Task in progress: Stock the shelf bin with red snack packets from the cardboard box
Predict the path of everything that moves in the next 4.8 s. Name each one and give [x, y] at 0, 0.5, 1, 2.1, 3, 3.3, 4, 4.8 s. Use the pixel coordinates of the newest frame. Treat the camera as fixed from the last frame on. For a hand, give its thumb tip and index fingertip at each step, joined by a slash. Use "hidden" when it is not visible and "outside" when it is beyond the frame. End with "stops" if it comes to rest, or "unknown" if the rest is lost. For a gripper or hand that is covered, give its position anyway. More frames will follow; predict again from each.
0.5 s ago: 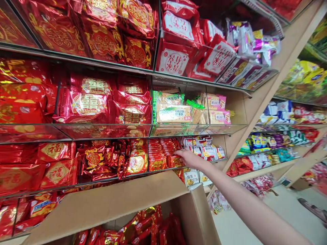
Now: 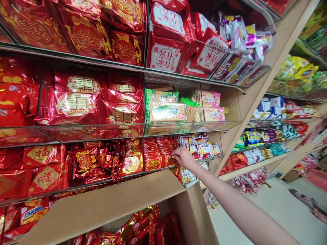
red and gold snack packet: hidden outside [141, 220] hidden hidden hidden hidden hidden
right hand: [173, 156]/[171, 156] [156, 235]/[152, 207] [156, 226]/[157, 210] [150, 133]/[151, 127] [155, 134]/[154, 129] [155, 161]/[155, 161] outside/[143, 239] outside

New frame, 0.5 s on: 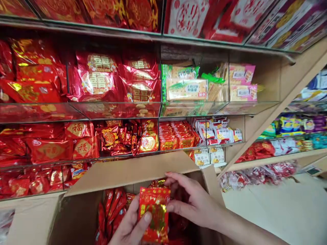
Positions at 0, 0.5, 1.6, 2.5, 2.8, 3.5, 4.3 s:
red and gold snack packet: [154, 214] [157, 186] hidden hidden hidden hidden hidden
bunch of red and gold snack packets: hidden hidden hidden hidden hidden [146, 227] outside
right hand: [171, 199]/[167, 178] [171, 192]/[171, 180] [164, 115]/[164, 109] [168, 117]/[167, 113] [169, 141]/[169, 141] [161, 207]/[158, 202] [149, 232]/[147, 205]

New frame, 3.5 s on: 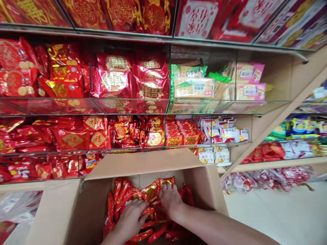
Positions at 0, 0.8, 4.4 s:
red and gold snack packet: hidden [150, 200] [165, 201]
bunch of red and gold snack packets: [151, 212] [144, 228] [144, 242]
left hand: [144, 215]/[151, 206] [150, 206]/[149, 195] [152, 206]/[156, 202]
right hand: [165, 197]/[162, 193] [155, 213]/[153, 191] [173, 193]/[173, 193]

